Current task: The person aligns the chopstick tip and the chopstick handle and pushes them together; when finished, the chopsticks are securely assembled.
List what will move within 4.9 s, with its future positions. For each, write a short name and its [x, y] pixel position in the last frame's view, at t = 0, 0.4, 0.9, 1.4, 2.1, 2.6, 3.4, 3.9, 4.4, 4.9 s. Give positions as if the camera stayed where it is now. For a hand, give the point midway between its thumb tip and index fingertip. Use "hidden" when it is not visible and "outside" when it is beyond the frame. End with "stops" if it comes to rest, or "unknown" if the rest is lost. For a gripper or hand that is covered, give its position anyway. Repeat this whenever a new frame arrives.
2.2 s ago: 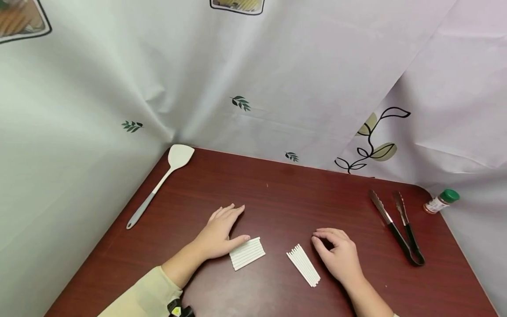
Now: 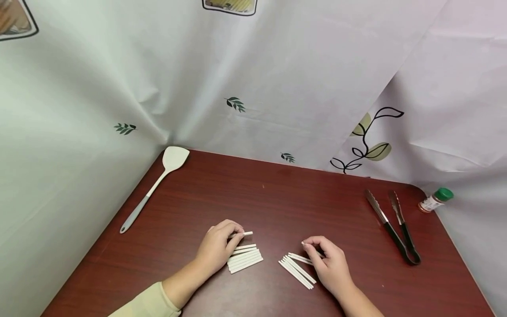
white chopstick handle: [242, 234] [248, 244] [263, 263] [269, 275] [270, 275] [269, 276] [270, 275] [270, 276] [272, 271] [276, 287]
white chopstick tip: [312, 249] [310, 257] [303, 264] [290, 278] [286, 279] [284, 280] [282, 277] [281, 278] [294, 267] [293, 246]
left hand: [240, 238] [249, 247] [263, 267] [269, 282] [269, 283] [268, 285] [269, 284] [270, 283] [269, 276] [275, 302]
right hand: [303, 248] [299, 258] [290, 264] [277, 280] [278, 283] [277, 285] [275, 282] [275, 284] [285, 271] [291, 242]

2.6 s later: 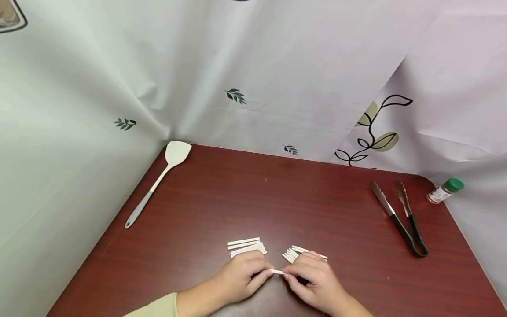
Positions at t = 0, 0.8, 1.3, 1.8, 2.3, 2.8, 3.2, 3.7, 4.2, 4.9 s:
white chopstick handle: [272, 270] [272, 270] [272, 271] [273, 266] [276, 281] [259, 243] [241, 218] [232, 214] [227, 206] [219, 199]
white chopstick tip: [287, 275] [285, 272] [283, 273] [296, 262] [295, 240] [273, 208] [251, 188] [241, 190] [234, 185] [226, 179]
left hand: [271, 279] [272, 278] [273, 278] [272, 271] [278, 297] [260, 260] [241, 231] [232, 227] [227, 220] [218, 210]
right hand: [279, 279] [278, 276] [278, 279] [288, 266] [294, 237] [271, 208] [247, 187] [236, 191] [228, 185] [221, 178]

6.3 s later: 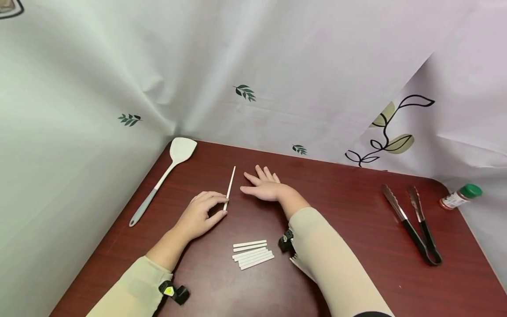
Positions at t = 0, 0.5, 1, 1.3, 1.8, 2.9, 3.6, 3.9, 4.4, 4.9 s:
white chopstick handle: [250, 244] [250, 244] [250, 244] [250, 244] [254, 246] [254, 249] [254, 246] [265, 255] [274, 270] [280, 276]
white chopstick tip: hidden [318, 257] [318, 257] [318, 257] [318, 261] [317, 259] [319, 255] [316, 260] [299, 270] [296, 282]
left hand: [223, 209] [236, 222] [252, 242] [255, 247] [258, 253] [255, 253] [259, 250] [265, 259] [274, 275] [276, 282]
right hand: [239, 181] [280, 216] [308, 238] [311, 250] [306, 265] [308, 262] [311, 255] [309, 260] [295, 279] [291, 286]

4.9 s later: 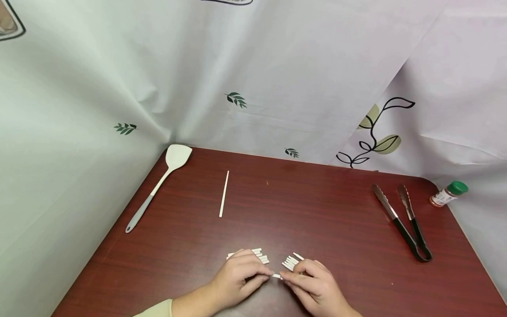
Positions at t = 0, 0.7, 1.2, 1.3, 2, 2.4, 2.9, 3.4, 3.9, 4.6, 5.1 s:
white chopstick handle: [273, 276] [275, 277] [275, 278] [275, 279] [275, 278] [276, 279] [271, 275] [278, 275] [276, 286] [265, 254] [249, 230]
white chopstick tip: [286, 279] [287, 279] [285, 280] [285, 280] [283, 280] [283, 281] [286, 278] [304, 264] [299, 249] [279, 218] [262, 199]
left hand: [268, 281] [268, 283] [269, 285] [269, 285] [269, 286] [270, 286] [268, 280] [271, 286] [276, 304] [263, 269] [245, 240]
right hand: [282, 284] [281, 283] [281, 284] [281, 285] [279, 285] [279, 285] [282, 284] [298, 263] [298, 246] [276, 219] [258, 198]

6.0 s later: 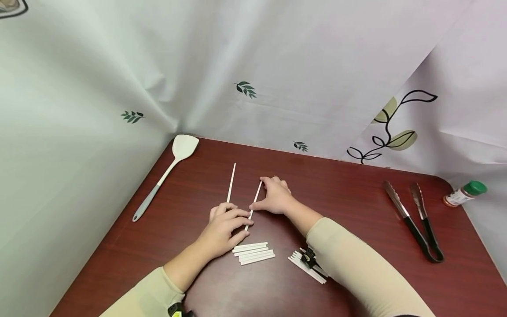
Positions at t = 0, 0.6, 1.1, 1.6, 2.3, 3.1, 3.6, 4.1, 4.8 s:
white chopstick handle: [250, 217] [247, 210] [244, 202] stops
white chopstick tip: [257, 192] [254, 185] [250, 179] stops
left hand: [247, 230] [246, 220] [241, 211] [237, 209] [237, 209] [239, 210] [245, 217] [253, 229] [257, 242]
right hand: [251, 193] [247, 186] [244, 179] [241, 177] [241, 177] [258, 159] [291, 160] [325, 185] [315, 224]

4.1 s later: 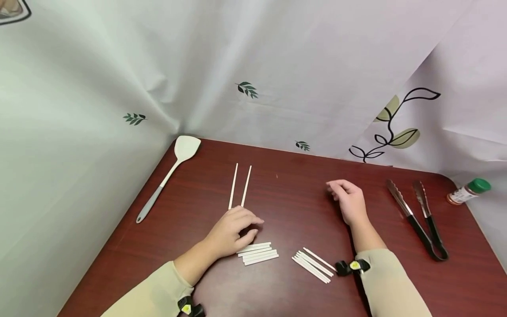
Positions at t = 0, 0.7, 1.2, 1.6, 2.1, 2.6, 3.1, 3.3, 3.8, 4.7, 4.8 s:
white chopstick handle: [255, 246] [255, 246] [255, 246] [257, 247] [258, 247] [258, 248] [259, 244] [261, 244] [272, 256] [280, 266] [281, 266]
white chopstick tip: [319, 259] [319, 259] [318, 255] [317, 257] [316, 258] [315, 258] [319, 251] [320, 249] [310, 260] [295, 271] [296, 272]
left hand: [256, 229] [260, 242] [263, 250] [263, 252] [263, 253] [262, 253] [263, 249] [264, 248] [274, 260] [279, 271] [279, 272]
right hand: [327, 184] [318, 224] [308, 248] [305, 254] [302, 259] [301, 261] [307, 253] [309, 250] [301, 262] [289, 275] [289, 275]

